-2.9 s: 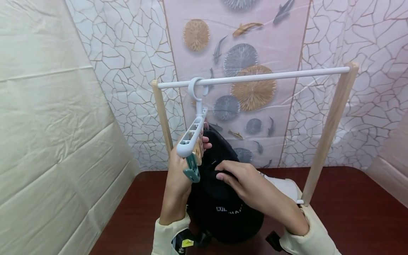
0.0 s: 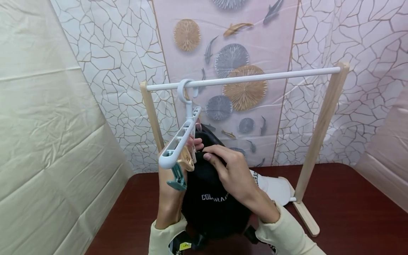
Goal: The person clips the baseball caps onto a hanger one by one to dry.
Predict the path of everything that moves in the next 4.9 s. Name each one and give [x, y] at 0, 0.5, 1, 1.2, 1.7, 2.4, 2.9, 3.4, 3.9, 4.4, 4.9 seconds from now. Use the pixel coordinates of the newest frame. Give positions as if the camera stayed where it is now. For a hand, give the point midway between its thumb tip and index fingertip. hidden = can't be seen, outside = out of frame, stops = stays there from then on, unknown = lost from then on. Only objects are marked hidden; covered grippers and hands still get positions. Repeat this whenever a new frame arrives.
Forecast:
black Colorado baseball cap: [212, 196] [211, 196] [208, 195] [211, 196] [207, 196] [203, 194] [199, 187] stops
white Colorado baseball cap: [272, 188] [272, 188] [272, 188] [272, 188] [272, 188] [272, 188] [272, 188] [272, 188] [272, 188] [266, 189] [255, 200]
left hand: [200, 137] [202, 138] [194, 140] [190, 141] [193, 143] [197, 144] [198, 147] [184, 145] stops
right hand: [207, 154] [215, 154] [215, 159] [216, 160] [214, 161] [210, 163] [209, 164] [226, 157] [234, 167] [238, 172] [240, 176]

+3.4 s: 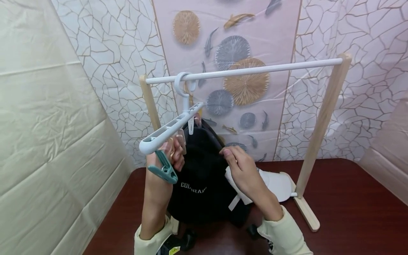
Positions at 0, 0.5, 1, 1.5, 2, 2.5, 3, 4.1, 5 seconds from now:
white Colorado baseball cap: [268, 183] [268, 183] [264, 185] [253, 196] [245, 190] [248, 200] [251, 220] [256, 224] [242, 229]
right hand: [225, 153] [235, 162] [239, 167] [241, 172] [248, 163] [250, 158] [249, 175] [250, 189] [252, 195]

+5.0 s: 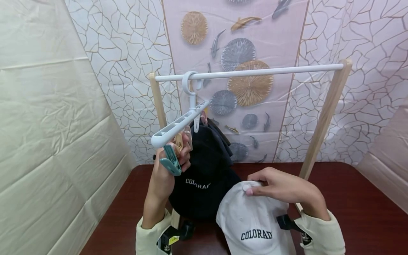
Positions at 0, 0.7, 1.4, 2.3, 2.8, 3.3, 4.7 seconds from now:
white Colorado baseball cap: [252, 222] [234, 220] [207, 211] [200, 197] [204, 194] [202, 194] [197, 190]
left hand: [185, 143] [192, 138] [196, 135] [196, 138] [199, 139] [200, 140] [173, 133]
right hand: [254, 193] [242, 195] [212, 181] [202, 169] [205, 165] [205, 162] [233, 147]

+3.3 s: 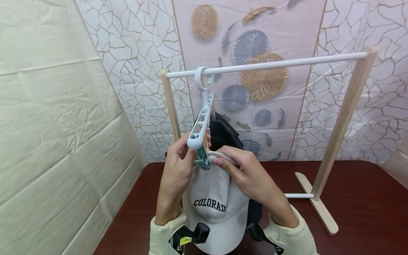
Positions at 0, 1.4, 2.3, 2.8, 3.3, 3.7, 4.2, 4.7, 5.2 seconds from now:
navy baseball cap with R logo: hidden [249, 202] [249, 202] [249, 201] [251, 196] [252, 192] [256, 185] [265, 183] [264, 184]
left hand: [211, 138] [183, 132] [181, 138] [181, 144] [185, 145] [186, 147] [189, 148] [189, 142] [204, 142]
right hand: [217, 162] [245, 146] [254, 173] [254, 182] [257, 174] [259, 170] [262, 159] [265, 153] [268, 157]

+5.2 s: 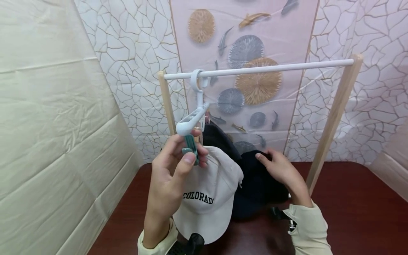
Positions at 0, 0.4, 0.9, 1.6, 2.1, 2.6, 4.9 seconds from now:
navy baseball cap with R logo: [258, 183] [258, 183] [259, 181] [265, 185] [270, 196] [272, 207] hidden
left hand: [201, 142] [202, 142] [201, 141] [201, 142] [201, 141] [203, 142] [221, 149]
right hand: [262, 157] [260, 158] [261, 149] [265, 148] [264, 159] [271, 165] unknown

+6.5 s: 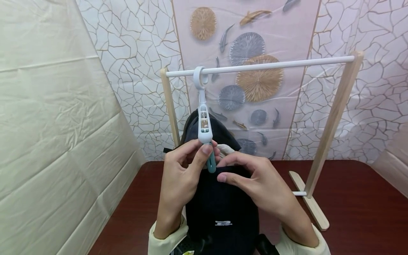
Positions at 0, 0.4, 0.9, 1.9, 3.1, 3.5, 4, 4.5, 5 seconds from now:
white hanger with colored clips: [203, 114] [204, 114] [203, 115] [206, 114] [216, 108] [226, 108] [232, 107] [240, 106] [247, 106]
black Colorado baseball cap: hidden hidden hidden hidden [214, 151] [224, 151] [232, 153] [240, 156] [246, 158]
white Colorado baseball cap: [224, 149] [224, 149] [224, 149] hidden [221, 173] [233, 171] [243, 172] [254, 170] [263, 172]
navy baseball cap with R logo: [223, 210] [221, 208] [221, 209] [224, 206] [265, 194] [280, 191] [289, 189] [299, 186] [308, 183]
left hand: [218, 146] [218, 146] [218, 146] [222, 147] [202, 137] [201, 137] [203, 138] [205, 139] [206, 142]
right hand: [221, 172] [221, 167] [222, 162] [221, 161] [275, 138] [294, 132] [309, 129] [325, 125] [340, 125]

